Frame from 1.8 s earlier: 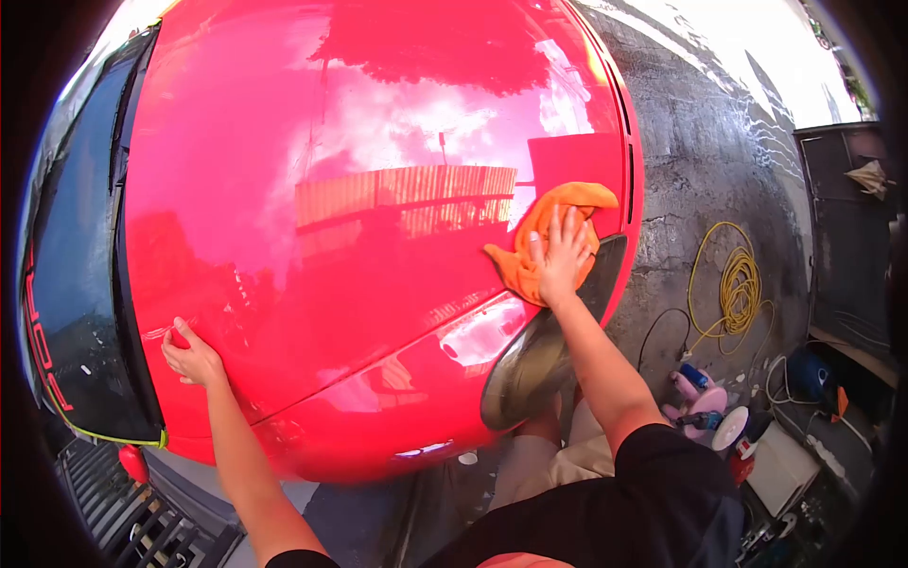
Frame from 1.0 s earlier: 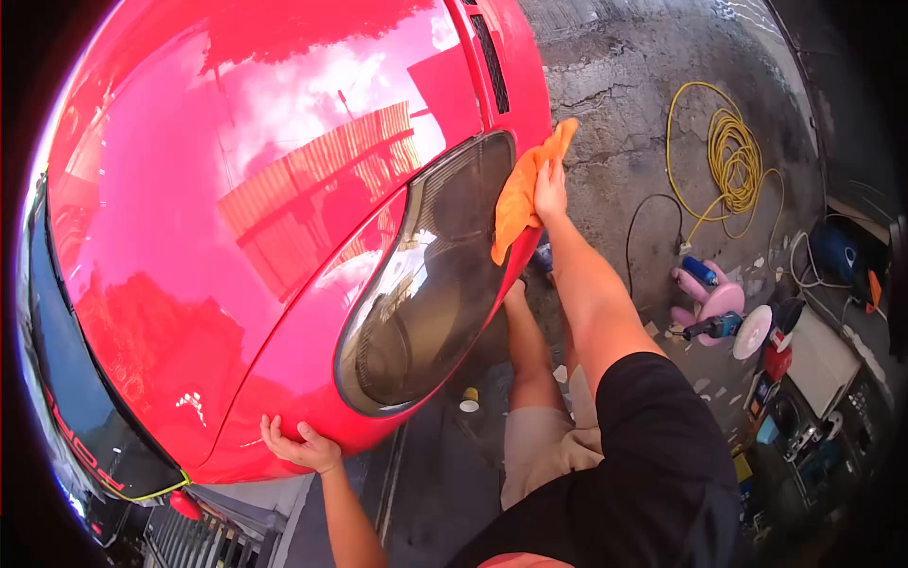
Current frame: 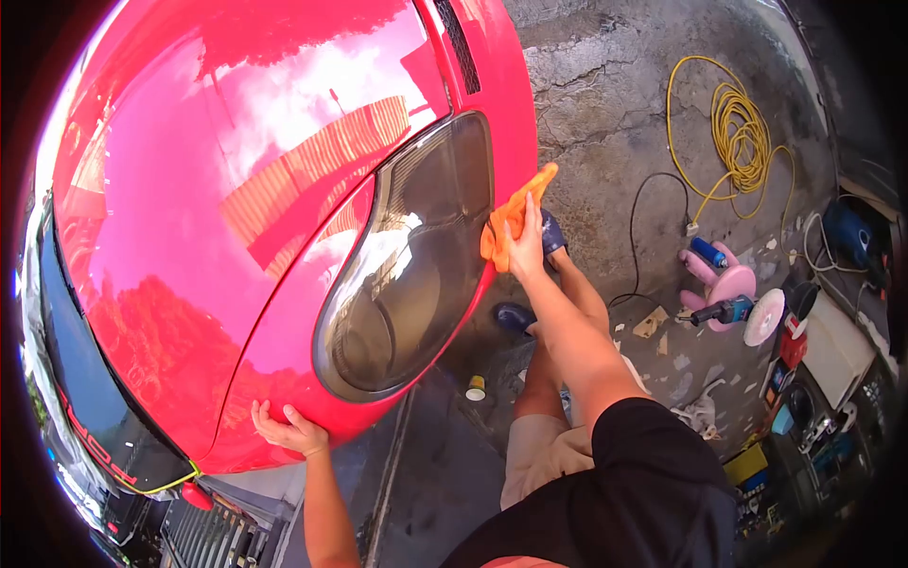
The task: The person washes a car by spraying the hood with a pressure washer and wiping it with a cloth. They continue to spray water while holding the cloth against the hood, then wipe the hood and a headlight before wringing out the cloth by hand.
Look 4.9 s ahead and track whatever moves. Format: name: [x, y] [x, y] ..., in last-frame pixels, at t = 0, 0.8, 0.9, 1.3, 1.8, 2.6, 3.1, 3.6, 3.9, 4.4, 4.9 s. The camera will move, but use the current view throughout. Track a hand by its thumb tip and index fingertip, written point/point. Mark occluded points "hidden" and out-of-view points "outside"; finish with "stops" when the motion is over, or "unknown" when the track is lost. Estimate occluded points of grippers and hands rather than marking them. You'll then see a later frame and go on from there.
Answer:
orange cloth: [514, 217] [480, 303] [467, 329] [489, 295] [462, 322] [310, 439] [272, 466] [394, 397] [332, 448] [405, 381] [431, 363]
left hand: [287, 403]/[267, 403] [288, 402]/[270, 400] [288, 402]/[269, 400] [288, 402]/[271, 400] [287, 405]/[272, 404] [303, 414]/[287, 436] [249, 480]/[253, 478] [408, 390]/[382, 400] [322, 437]/[307, 458] [394, 371]/[404, 373] [413, 371]/[420, 360]
right hand: [499, 223]/[529, 192] [485, 288]/[499, 268] [473, 312]/[487, 292] [474, 303]/[495, 288] [432, 338]/[479, 309] [269, 474]/[236, 465] [265, 420]/[241, 403] [264, 417]/[242, 393] [263, 413]/[242, 386] [260, 410]/[243, 385] [277, 386]/[232, 381]

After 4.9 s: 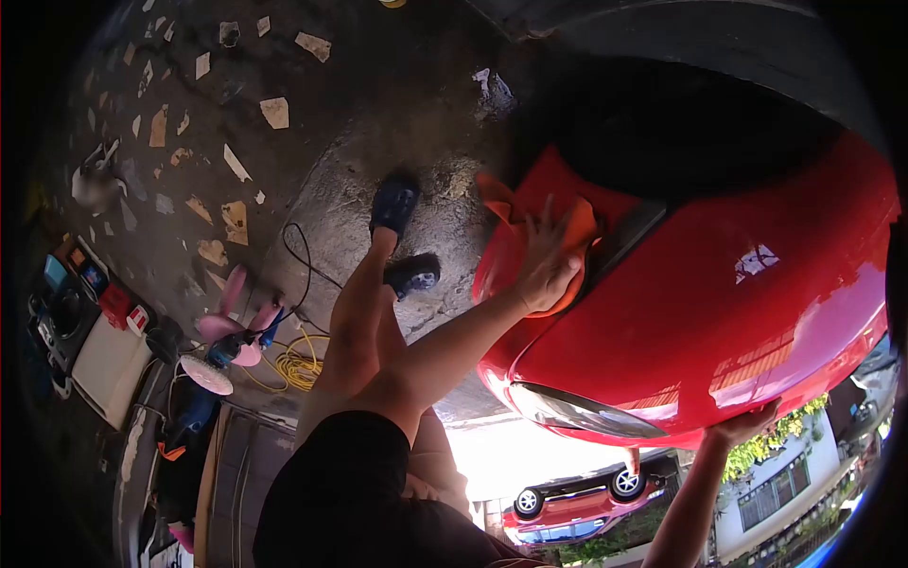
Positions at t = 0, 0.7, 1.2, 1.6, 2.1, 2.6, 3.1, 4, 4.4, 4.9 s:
orange cloth: [550, 244] [533, 195] [579, 234] [564, 225] [585, 211] [590, 201] [531, 173] [521, 230] [486, 291] [474, 308]
left hand: [587, 275]/[566, 208] [557, 205]/[541, 192] [611, 239]/[608, 203] [599, 213]/[591, 188] [607, 230]/[599, 222] [611, 220]/[603, 211] [545, 154]/[543, 140] [537, 220]/[526, 196] [508, 252]/[496, 234] [499, 275]/[493, 259]
right hand: [744, 391]/[780, 390] [720, 396]/[777, 393] [746, 393]/[783, 377] [740, 392]/[780, 381] [730, 394]/[780, 383] [732, 399]/[781, 385] [724, 403]/[777, 384] [798, 400]/[794, 374] [797, 384]/[797, 361] [803, 375]/[799, 351]

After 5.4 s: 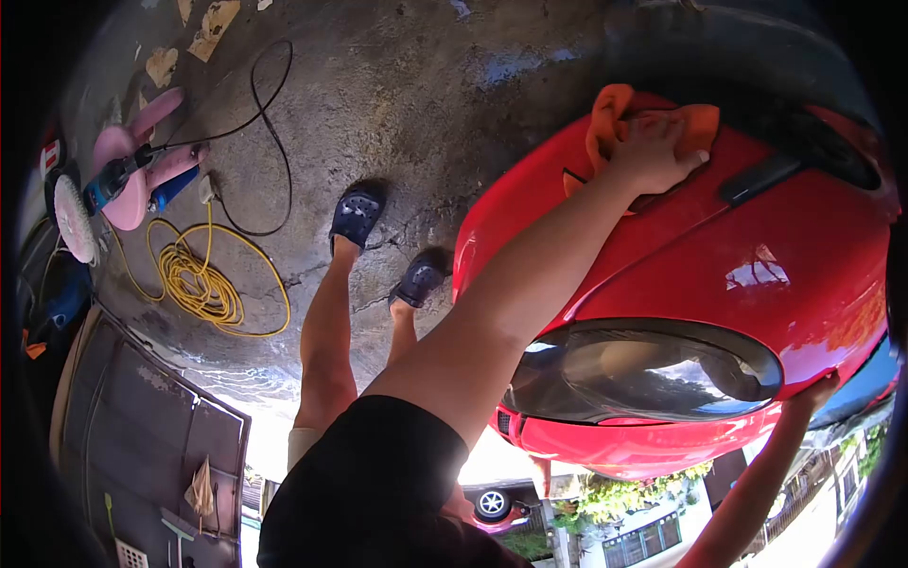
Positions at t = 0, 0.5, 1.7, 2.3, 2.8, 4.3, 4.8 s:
orange cloth: [645, 135] [456, 336] [561, 306] [503, 559] outside outside outside
left hand: [696, 161]/[658, 120] [500, 359]/[490, 321] [617, 336]/[614, 280] [482, 561]/[513, 523] unknown
right hand: [829, 365]/[820, 349] [833, 368]/[826, 358] [838, 369]/[828, 361] outside/[584, 518] outside outside outside

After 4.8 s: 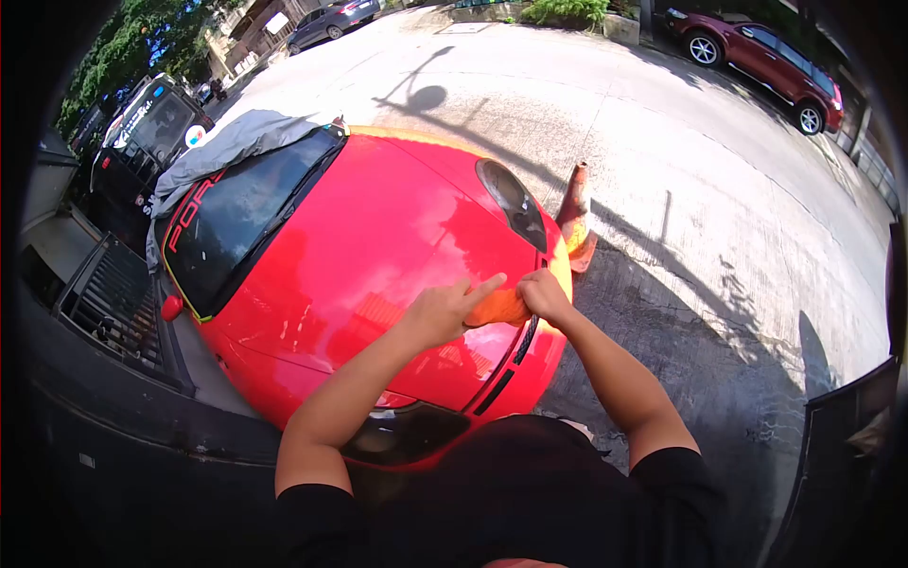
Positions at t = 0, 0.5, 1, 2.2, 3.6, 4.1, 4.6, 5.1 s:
orange cloth: [497, 307] [626, 341] [664, 328] [647, 283] [685, 275] [634, 301] [634, 321] [535, 372]
left hand: [477, 315]/[491, 281] [639, 313]/[624, 351] [650, 321]/[660, 305] [632, 281]/[636, 270] [698, 264]/[690, 268] [631, 308]/[622, 313] [617, 320]/[616, 311] [512, 373]/[514, 364]
right hand: [518, 287]/[517, 295] [635, 317]/[656, 297] [660, 358]/[663, 356] [639, 294]/[639, 287] [682, 285]/[676, 282] [633, 283]/[634, 289] [638, 310]/[629, 320] [578, 375]/[571, 359]

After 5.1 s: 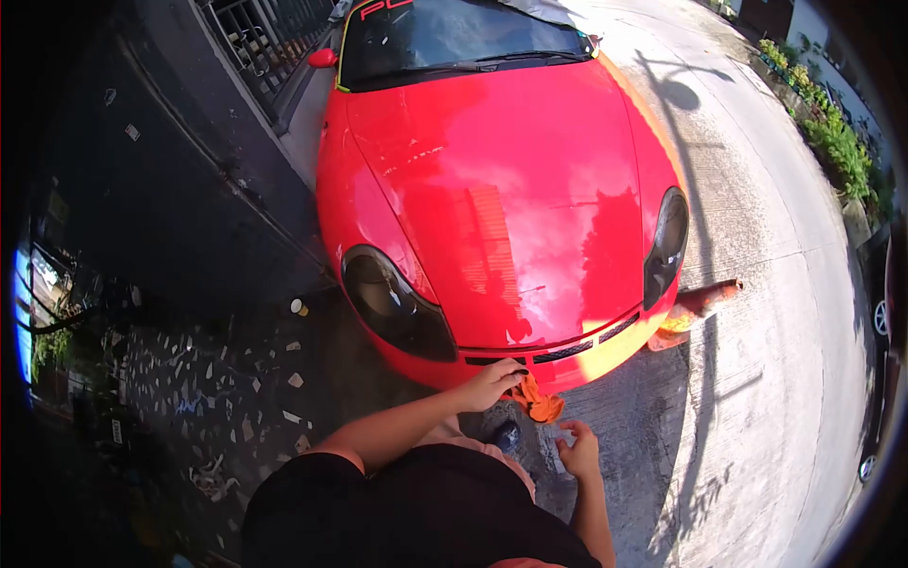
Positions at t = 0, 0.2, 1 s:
orange cloth: [535, 399] [471, 348] [380, 252]
left hand: [520, 380]/[529, 374] [491, 375]/[499, 363] [375, 264]/[378, 260]
right hand: [557, 434]/[568, 417] [493, 385]/[500, 362] [368, 290]/[388, 262]

